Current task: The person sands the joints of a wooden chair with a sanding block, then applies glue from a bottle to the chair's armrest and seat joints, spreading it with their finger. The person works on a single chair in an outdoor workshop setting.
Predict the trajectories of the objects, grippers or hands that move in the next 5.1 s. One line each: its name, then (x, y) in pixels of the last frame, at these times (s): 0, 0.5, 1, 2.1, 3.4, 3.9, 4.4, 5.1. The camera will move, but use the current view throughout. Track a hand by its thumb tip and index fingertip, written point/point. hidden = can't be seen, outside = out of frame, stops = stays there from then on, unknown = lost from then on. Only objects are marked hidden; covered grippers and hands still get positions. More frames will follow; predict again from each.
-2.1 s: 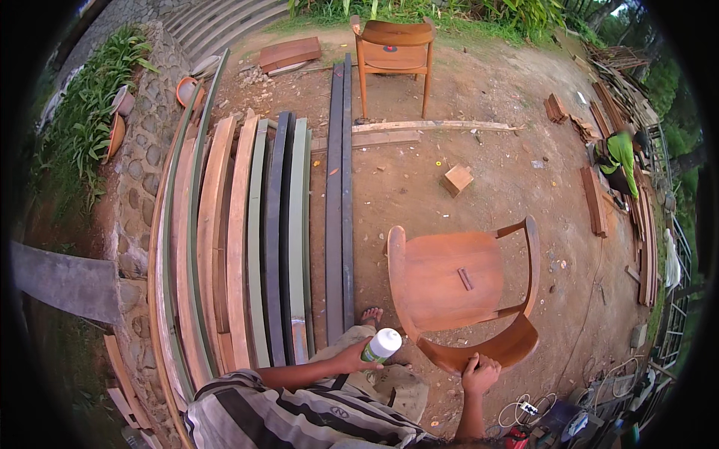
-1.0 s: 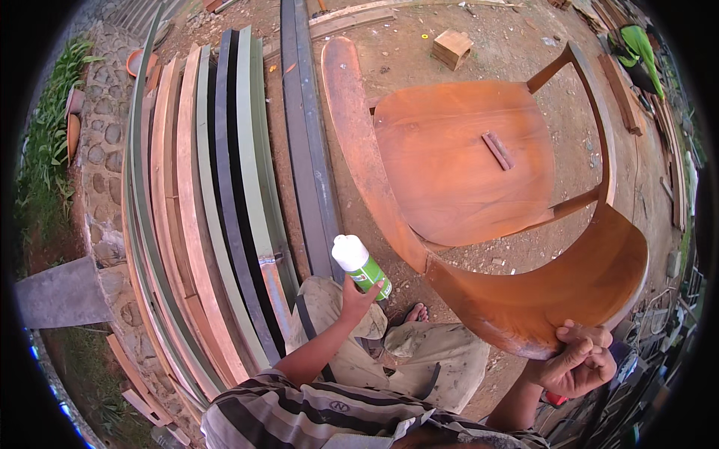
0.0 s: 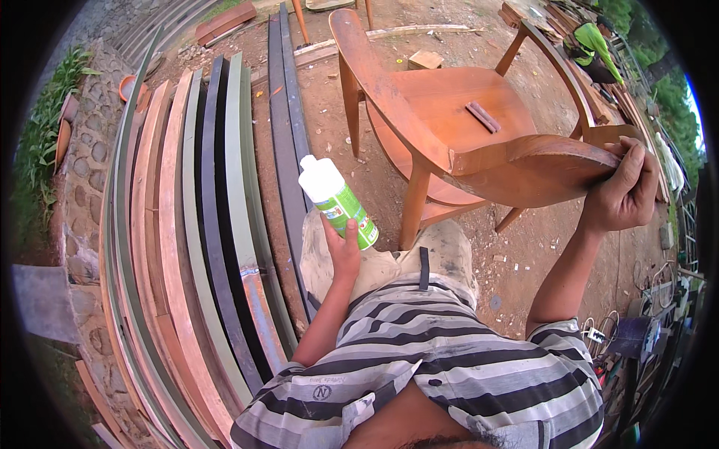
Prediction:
white and green glue bottle: (337, 202) (303, 159) (326, 200) (353, 61) (371, 61) (388, 69) (389, 63) (397, 66)
left hand: (357, 219)/(333, 202) (324, 221)/(255, 137) (298, 239)/(305, 155) (381, 64)/(359, 21) (400, 85)/(367, 41) (414, 99)/(375, 44) (420, 91)/(379, 43) (419, 99)/(384, 45)
right hand: (639, 146)/(625, 137) (593, 233)/(624, 212) (365, 254)/(387, 168) (606, 126)/(593, 112) (608, 131)/(595, 116) stops

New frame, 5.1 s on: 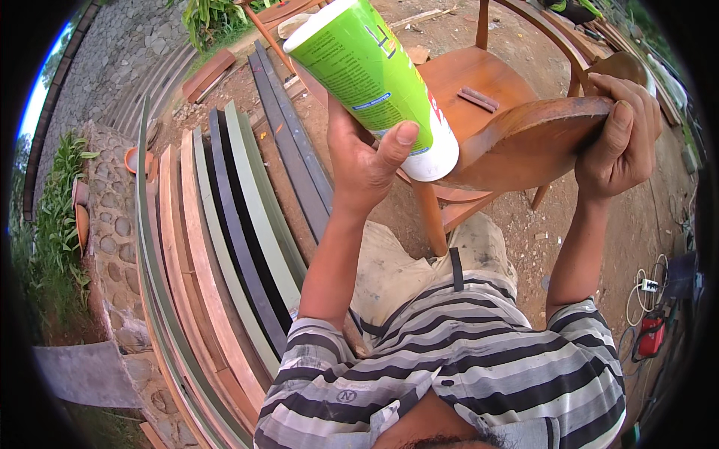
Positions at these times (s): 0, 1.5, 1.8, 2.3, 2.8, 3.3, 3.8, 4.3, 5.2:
white and green glue bottle: (376, 90) (336, 94) (366, 86) (363, 91) (355, 88) (348, 83) (363, 78) (390, 78) (361, 81)
left hand: (410, 122)/(356, 68) (393, 124)/(336, 68) (399, 119)/(328, 75) (413, 121)/(363, 82) (395, 107)/(360, 78) (405, 113)/(350, 72) (412, 119)/(359, 71) (409, 122)/(348, 71) (404, 121)/(341, 77)

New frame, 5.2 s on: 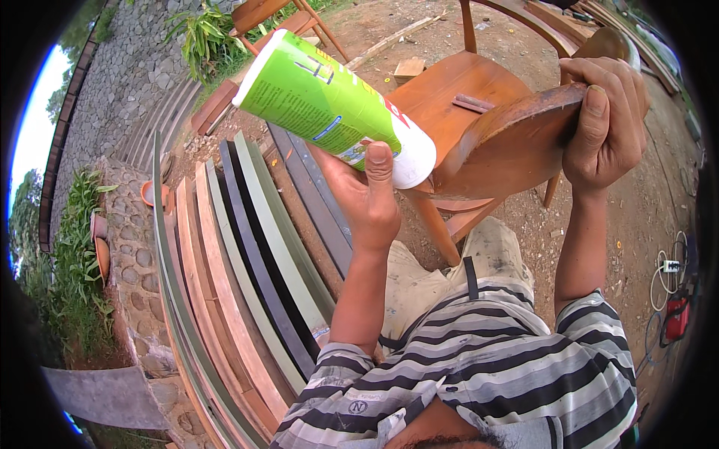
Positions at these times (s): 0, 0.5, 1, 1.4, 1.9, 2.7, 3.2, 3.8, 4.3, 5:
white and green glue bottle: (337, 110) (350, 109) (331, 105) (334, 100) (325, 100) (308, 110) (332, 117) (326, 144) (330, 124) (324, 136)
left hand: (379, 143)/(322, 107) (385, 143)/(331, 110) (363, 132)/(322, 102) (368, 130)/(325, 98) (338, 118)/(334, 91) (305, 105)/(302, 83) (361, 121)/(320, 101) (367, 155)/(305, 135) (366, 138)/(314, 113) (345, 138)/(312, 115)

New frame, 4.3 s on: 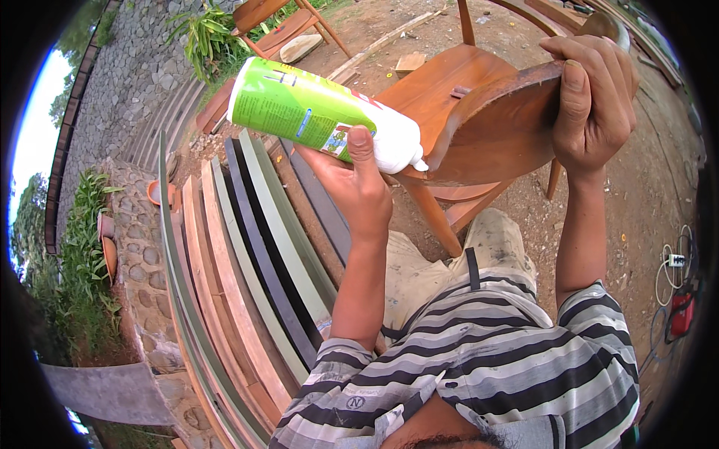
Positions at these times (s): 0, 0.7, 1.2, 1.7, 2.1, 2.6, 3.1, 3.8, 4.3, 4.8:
white and green glue bottle: (326, 116) (321, 127) (314, 134) (310, 136) (297, 170) (346, 216) (255, 145) (346, 82) (391, 57) (409, 8)
left hand: (359, 127)/(311, 106) (340, 128)/(310, 108) (314, 137)/(310, 115) (312, 140)/(307, 116) (312, 175)/(297, 150) (322, 225)/(343, 198) (239, 162)/(247, 127) (330, 85)/(330, 53) (410, 30)/(371, 22) outside
right hand: (567, 56)/(552, 43) (558, 136)/(556, 105) (405, 243)/(429, 162) (440, 227)/(416, 161) (453, 229)/(412, 169) (515, 252)/(483, 211) (606, 189)/(651, 169) (656, 128)/(669, 131) (650, 126)/(665, 126) (567, 132)/(609, 123)

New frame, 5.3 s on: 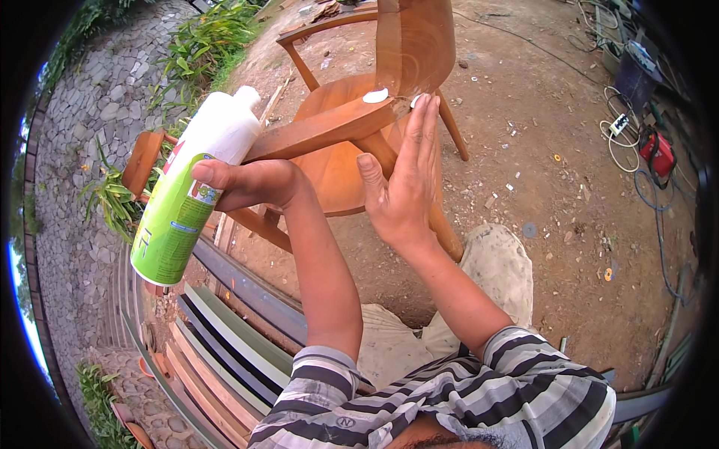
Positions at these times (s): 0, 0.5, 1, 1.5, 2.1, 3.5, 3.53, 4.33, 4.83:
white and green glue bottle: (195, 186) (198, 183) (194, 177) (190, 168) (192, 170) (189, 162) (190, 161) (188, 156) (198, 187)
left hand: (191, 171)/(173, 170) (204, 148)/(181, 154) (207, 138)/(177, 145) (205, 128)/(173, 144) (206, 131)/(178, 139) (205, 118)/(173, 135) (204, 118)/(173, 135) (205, 115)/(172, 131) (218, 140)/(184, 158)
right hand: (355, 159)/(427, 99) (345, 162)/(411, 93) (362, 156)/(434, 97) (361, 155)/(431, 99) (360, 151)/(436, 93) (369, 145)/(436, 86) (368, 147)/(435, 86) (349, 165)/(398, 93) (392, 151)/(398, 61)

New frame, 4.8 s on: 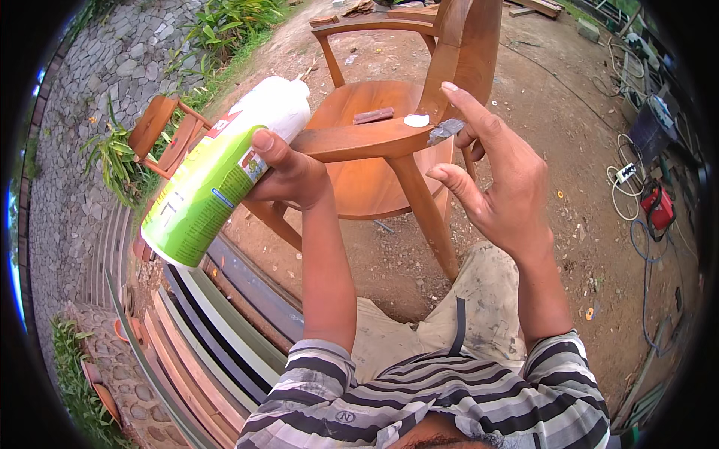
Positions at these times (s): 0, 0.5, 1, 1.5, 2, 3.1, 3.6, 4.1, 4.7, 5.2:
white and green glue bottle: (225, 171) (235, 182) (240, 185) (244, 183) (240, 179) (237, 177) (247, 207) (273, 310) (181, 270) hidden
left hand: (258, 128)/(211, 136) (274, 132)/(227, 134) (284, 131)/(241, 125) (289, 128)/(243, 124) (283, 127)/(235, 126) (274, 127)/(230, 127) (280, 165)/(222, 166) (252, 355)/(227, 305) (182, 313)/(172, 270) (172, 272)/(178, 238)
right hand: (428, 175)/(451, 92) (451, 196)/(434, 109) (439, 197)/(423, 112) (427, 185)/(418, 107) (447, 205)/(444, 126) (430, 187)/(430, 108) (421, 157)/(416, 106) (381, 196)/(344, 119) (398, 204)/(386, 132) (358, 303)/(417, 217)

